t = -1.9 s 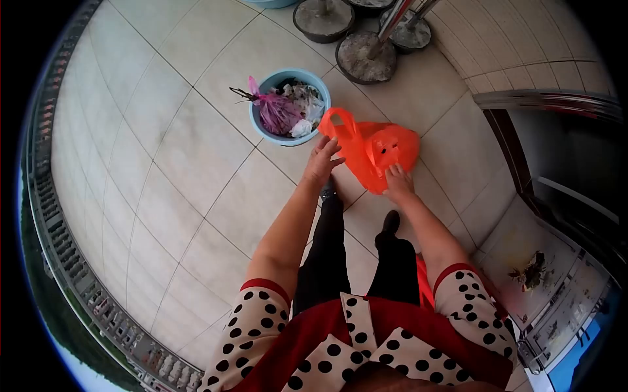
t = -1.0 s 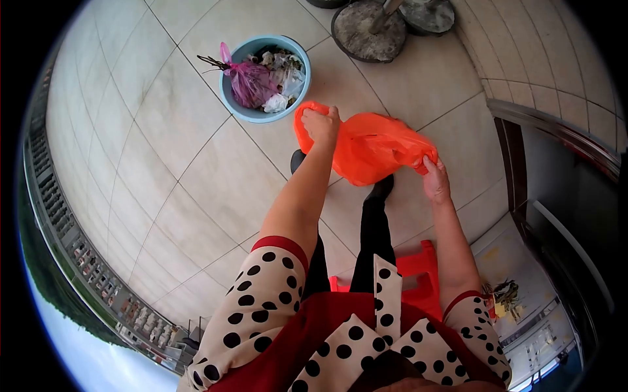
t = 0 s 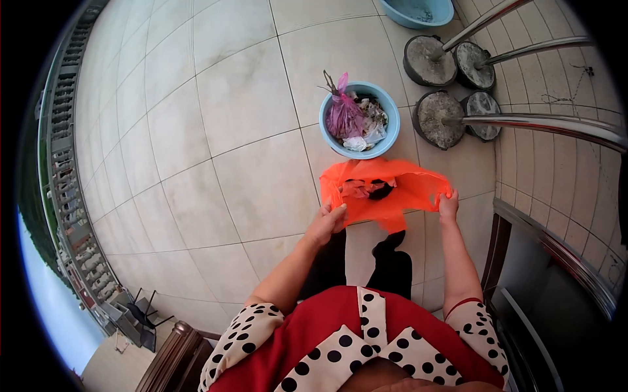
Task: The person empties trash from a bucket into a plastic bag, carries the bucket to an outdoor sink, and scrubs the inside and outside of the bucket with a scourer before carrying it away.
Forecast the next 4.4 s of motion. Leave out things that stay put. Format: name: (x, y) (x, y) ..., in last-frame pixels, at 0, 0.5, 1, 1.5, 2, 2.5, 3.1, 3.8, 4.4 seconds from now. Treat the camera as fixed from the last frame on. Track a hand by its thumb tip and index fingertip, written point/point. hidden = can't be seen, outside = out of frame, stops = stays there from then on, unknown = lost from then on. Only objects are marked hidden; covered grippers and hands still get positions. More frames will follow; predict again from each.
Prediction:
orange plastic bag: (381, 190) (338, 162) (338, 157) (341, 169) (326, 176) (341, 175) (343, 172) (342, 173) (319, 172)
small tied pink bag: (344, 115) (342, 110) (357, 122) (373, 124) (369, 169) (365, 195) (353, 191) hidden hidden
left hand: (344, 206)/(343, 190) (332, 190)/(323, 176) (335, 188)/(320, 175) (328, 191)/(326, 183) (326, 191)/(314, 168) (326, 204)/(322, 181) (331, 207)/(330, 191) (320, 203)/(310, 184) (270, 207)/(254, 195)
right hand: (443, 192)/(451, 185) (337, 120)/(330, 116) (372, 111)/(369, 108) (396, 126)/(393, 119) (394, 184)/(390, 174) (374, 201)/(374, 199) (370, 187)/(365, 181) (372, 161)/(369, 157) (397, 162)/(399, 163)

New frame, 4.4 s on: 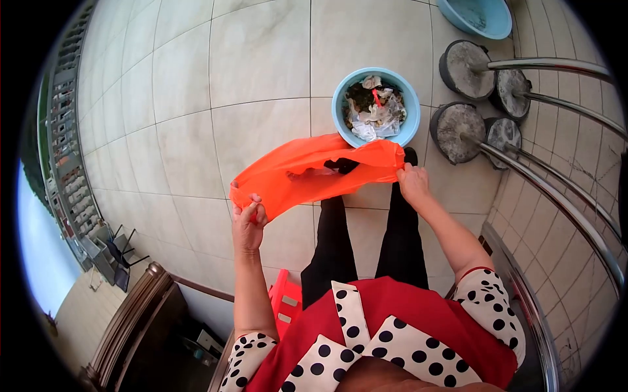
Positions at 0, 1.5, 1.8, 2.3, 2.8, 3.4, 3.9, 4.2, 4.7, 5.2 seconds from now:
orange plastic bag: (316, 171) (306, 142) (306, 139) (302, 142) (289, 150) (271, 176) (258, 187) (263, 181) (270, 172) (281, 162)
light blue bucket: (376, 109) (376, 109) (376, 109) (379, 95) (406, 131) (353, 186) (321, 194) (313, 189) (319, 196) (328, 198)
small tied pink bag: hidden (291, 150) (290, 148) (282, 155) (270, 165) (266, 182) hidden hidden hidden hidden
left hand: (255, 204)/(240, 183) (270, 187)/(253, 171) (272, 187)/(255, 170) (271, 188)/(254, 173) (269, 190)/(255, 175) (275, 199)/(263, 189) (285, 223)/(272, 213) (292, 227)/(282, 228) (300, 232)/(286, 221) (302, 232)/(299, 225)
right hand: (403, 176)/(404, 177) (357, 143)/(360, 134) (386, 151)/(386, 150) (395, 129)/(394, 129) (436, 174)/(433, 173) (383, 248)/(384, 252) (324, 228)/(322, 227) (305, 233)/(306, 232) (305, 170)/(310, 160) (346, 138)/(344, 134)

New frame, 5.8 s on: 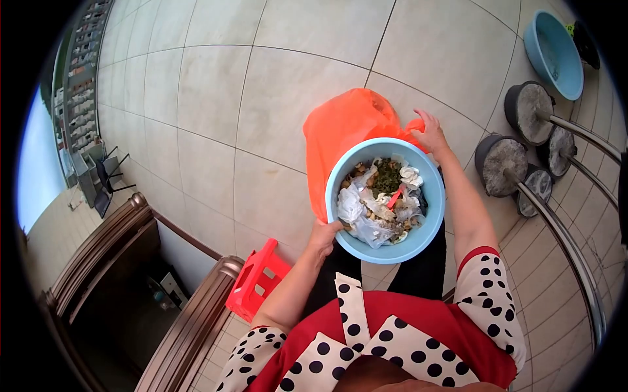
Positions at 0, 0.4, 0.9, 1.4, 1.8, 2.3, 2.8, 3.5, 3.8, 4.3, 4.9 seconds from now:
orange plastic bag: (348, 124) (346, 125) (348, 129) (353, 140) (357, 134) (354, 134) (353, 134) (351, 132) (346, 135) (340, 131) (298, 143)
light blue bucket: (385, 201) (386, 203) (387, 205) (382, 204) (384, 204) (381, 205) (375, 199) (369, 194) (369, 193) (371, 176) (368, 167)
left hand: (342, 226)/(342, 208) (343, 227)/(343, 209) (343, 224)/(343, 207) (337, 224)/(335, 210) (339, 225)/(338, 210) (333, 223)/(333, 209) (333, 208)/(334, 200) (330, 203)/(330, 196) (331, 200)/(331, 194) (318, 204)/(326, 207) (308, 204)/(318, 205)
right hand: (418, 129)/(415, 114) (398, 136)/(397, 126) (418, 124)/(414, 119) (436, 157)/(433, 152) (432, 130)/(430, 122) (429, 165)/(425, 164) (419, 193)/(413, 164) (419, 206)/(409, 187) (412, 196)/(414, 187) (382, 186)/(390, 174) (333, 176)/(337, 178)

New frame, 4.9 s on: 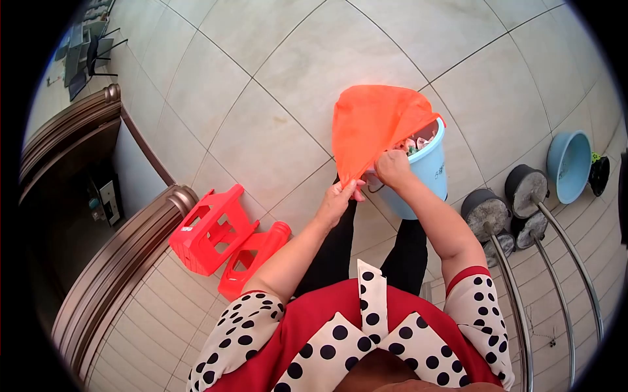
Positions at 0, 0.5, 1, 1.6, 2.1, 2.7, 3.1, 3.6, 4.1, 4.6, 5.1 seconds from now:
orange plastic bag: (375, 118) (361, 108) (364, 105) (373, 99) (377, 100) (399, 103) (400, 105) (394, 115) (387, 119) (381, 122) (366, 122)
light blue bucket: (410, 171) (392, 161) (385, 156) (378, 149) (385, 147) (410, 173) (418, 178) (424, 186) (424, 192) (417, 197) (419, 194)
left hand: (355, 181)/(362, 186) (347, 181)/(349, 173) (358, 173)/(353, 160) (355, 147)/(333, 142) (364, 141)/(347, 134) (370, 143)/(363, 147) (376, 145)/(367, 157) (386, 158)/(379, 167) (385, 168)/(382, 172) (390, 176)/(389, 173) (361, 155)/(373, 162)
right hand: (379, 163)/(382, 166) (358, 154)/(361, 156) (351, 147)/(354, 147) (345, 137)/(347, 132) (414, 125)/(416, 123) (463, 155)/(457, 151) (463, 152)/(456, 153) (456, 155)/(458, 150) (448, 148)/(454, 139) (406, 157)/(421, 150) (410, 173)/(429, 158)

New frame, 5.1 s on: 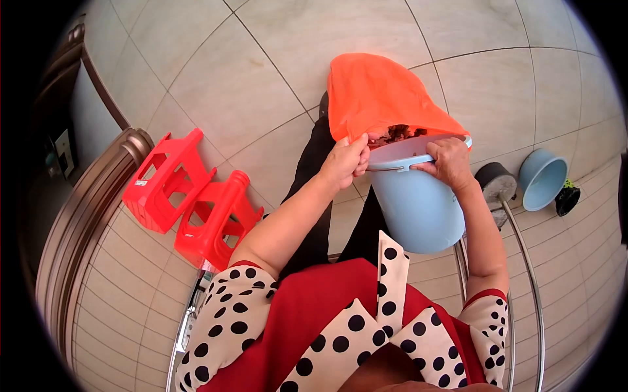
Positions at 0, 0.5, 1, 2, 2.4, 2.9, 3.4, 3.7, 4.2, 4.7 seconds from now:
orange plastic bag: (379, 100) (382, 97) (404, 115) (430, 145) (432, 145) (443, 153) (458, 166) (478, 186) (507, 225) (521, 244)
light blue bucket: (418, 192) (430, 195) (442, 211) (463, 196) (472, 189) (476, 197) (479, 217) (494, 235) (495, 258) (506, 279)
small red wrapper: hidden hidden hidden (459, 203) (468, 190) (471, 192) (467, 215) (481, 229) (485, 250) hidden
left hand: (364, 135)/(376, 146) (370, 123)/(381, 132) (391, 142)/(395, 147) (388, 138)/(392, 145) (385, 136)/(389, 143) (407, 150)/(406, 154) (410, 153)/(414, 165) (446, 175)/(450, 188) (510, 227)/(508, 238) (519, 263)/(518, 271)
right hand: (414, 168)/(437, 158) (424, 197)/(451, 188) (428, 211)/(450, 206) (454, 236)/(454, 240) (464, 230)/(464, 232) (461, 238)/(461, 240) (463, 250)/(461, 251) (473, 261)/(472, 263) (473, 283)/(472, 283) (482, 304)/(484, 303)

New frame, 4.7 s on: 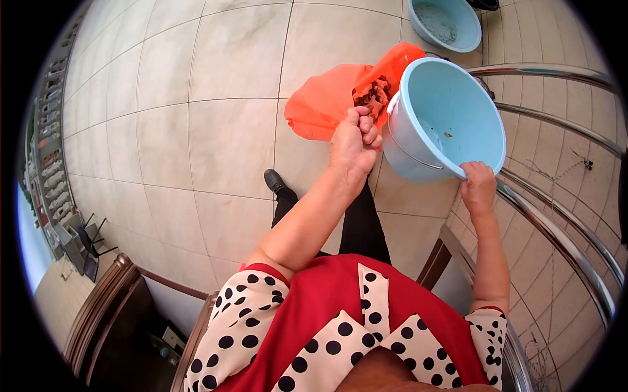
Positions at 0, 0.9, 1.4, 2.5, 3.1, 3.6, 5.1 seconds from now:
orange plastic bag: (341, 98) (352, 108) (332, 109) (331, 113) (340, 112) (348, 117) (348, 117)
light blue bucket: (446, 122) (400, 152) (358, 149) (365, 161) (364, 170) (389, 184) (404, 198)
small red wrapper: hidden hidden hidden hidden hidden (380, 185) (416, 182)
left hand: (350, 108)/(362, 111) (318, 144)/(326, 147) (318, 156)/(324, 155) (322, 160)/(326, 162) (329, 167)/(324, 167) (365, 216)/(361, 203) (364, 220)/(365, 201)
right hand: (469, 177)/(465, 173) (421, 173)/(421, 169) (349, 149)/(355, 137) (349, 166)/(354, 157) (359, 185)/(361, 184) (388, 229)/(390, 221) (422, 198)/(426, 195)

